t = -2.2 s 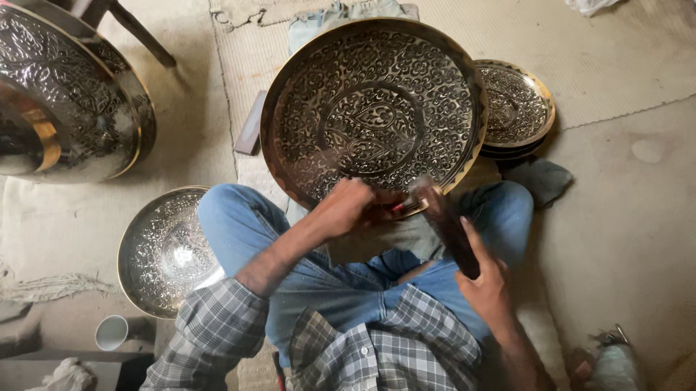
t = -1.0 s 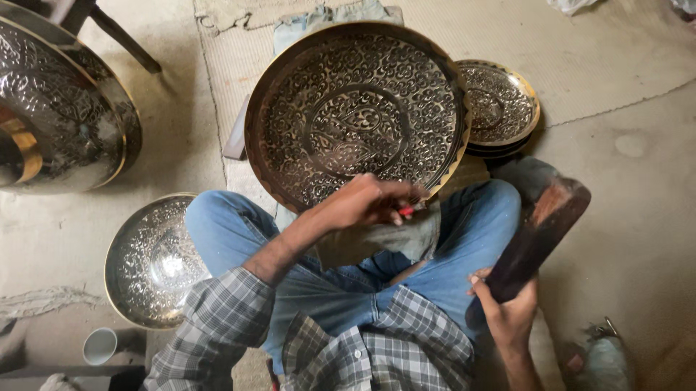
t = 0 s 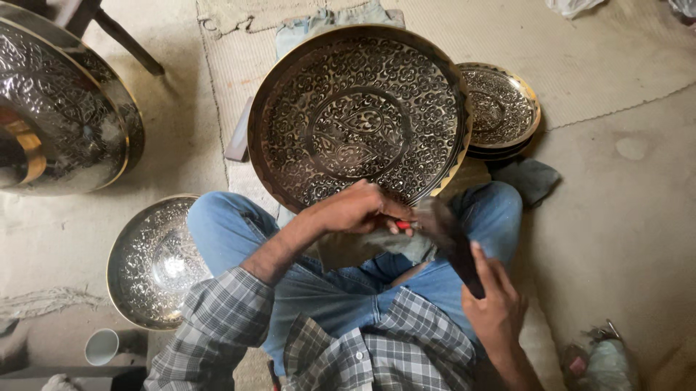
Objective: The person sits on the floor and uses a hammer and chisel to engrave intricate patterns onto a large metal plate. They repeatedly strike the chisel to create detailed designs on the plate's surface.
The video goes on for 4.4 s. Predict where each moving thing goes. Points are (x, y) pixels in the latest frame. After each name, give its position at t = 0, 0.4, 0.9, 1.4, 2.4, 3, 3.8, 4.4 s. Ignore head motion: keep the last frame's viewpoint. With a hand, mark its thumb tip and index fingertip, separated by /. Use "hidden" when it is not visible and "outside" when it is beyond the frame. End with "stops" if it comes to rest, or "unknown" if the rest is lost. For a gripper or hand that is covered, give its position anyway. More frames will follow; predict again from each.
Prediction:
dark wooden mallet: (455, 248) (453, 248) (459, 238) (473, 214) (445, 217) (517, 238) (483, 247) (489, 242)
small chisel with red grip: (403, 225) (402, 223) (401, 213) (397, 208) (389, 202) (416, 210) (413, 217) (411, 219)
left hand: (379, 227)/(418, 216) (384, 226)/(418, 213) (385, 219)/(411, 197) (381, 218)/(405, 191) (374, 210)/(395, 182) (413, 221)/(430, 196) (392, 218)/(428, 206) (386, 218)/(426, 206)
right hand: (467, 283)/(481, 245) (465, 284)/(490, 243) (470, 270)/(481, 226) (463, 260)/(478, 208) (470, 258)/(469, 205) (473, 268)/(494, 261) (492, 272)/(511, 251) (480, 280)/(503, 238)

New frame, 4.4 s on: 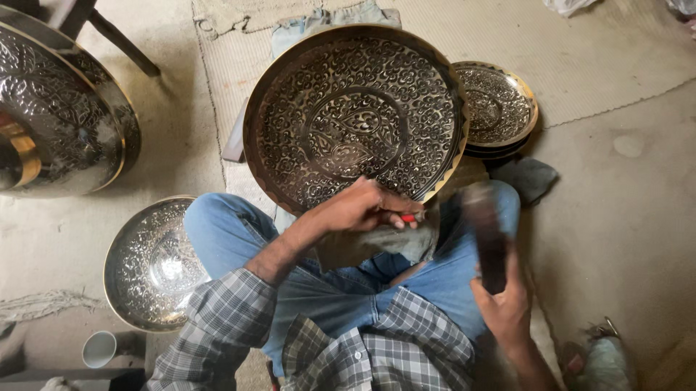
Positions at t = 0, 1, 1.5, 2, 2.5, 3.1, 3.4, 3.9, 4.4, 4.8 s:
dark wooden mallet: (487, 241) (461, 220) (474, 192) (468, 193) (507, 226) (584, 256) (565, 251) (502, 230) (466, 234) (486, 221)
small chisel with red grip: (409, 218) (403, 208) (400, 203) (395, 203) (417, 202) (417, 209) (415, 210) (417, 216) (415, 214) (412, 210)
left hand: (384, 218)/(424, 205) (381, 216)/(410, 192) (390, 214)/(402, 189) (379, 214)/(395, 188) (413, 215)/(428, 188) (410, 217)/(427, 194) (408, 218)/(425, 197) (396, 217)/(428, 203) (394, 218)/(427, 201) (396, 216)/(423, 196)
right hand: (478, 278)/(501, 237) (476, 256)/(485, 207) (468, 242)/(478, 183) (466, 240)/(475, 183) (471, 259)/(506, 238) (511, 270)/(594, 252) (500, 263)/(550, 248) (486, 267)/(506, 224) (489, 266)/(508, 221) (486, 261)/(509, 211)

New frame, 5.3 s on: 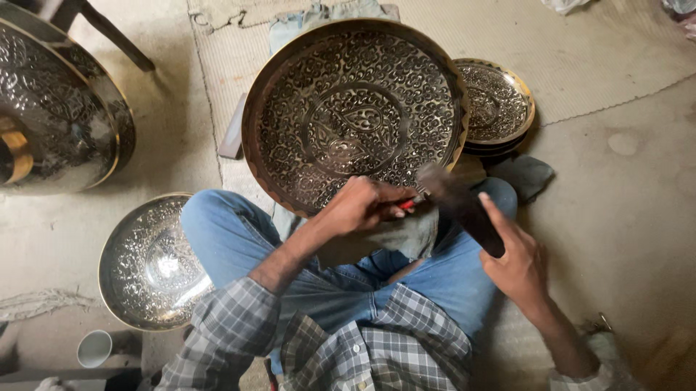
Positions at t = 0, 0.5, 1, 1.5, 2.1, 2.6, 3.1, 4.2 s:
dark wooden mallet: (464, 213) (478, 188) (475, 183) (475, 203) (555, 233) (489, 228) (471, 226) (457, 200)
left hand: (398, 211)/(417, 187) (395, 209)/(405, 183) (390, 206)/(402, 183) (403, 205)/(410, 177) (407, 212)/(431, 195) (400, 212)/(432, 199) (403, 214)/(429, 195) (400, 206)/(409, 181)
right hand: (486, 247)/(488, 196) (477, 235)/(484, 177) (474, 228)/(486, 171) (479, 248)/(494, 193) (508, 260)/(546, 228) (500, 257)/(521, 215) (495, 259)/(507, 213) (485, 235)/(488, 180)

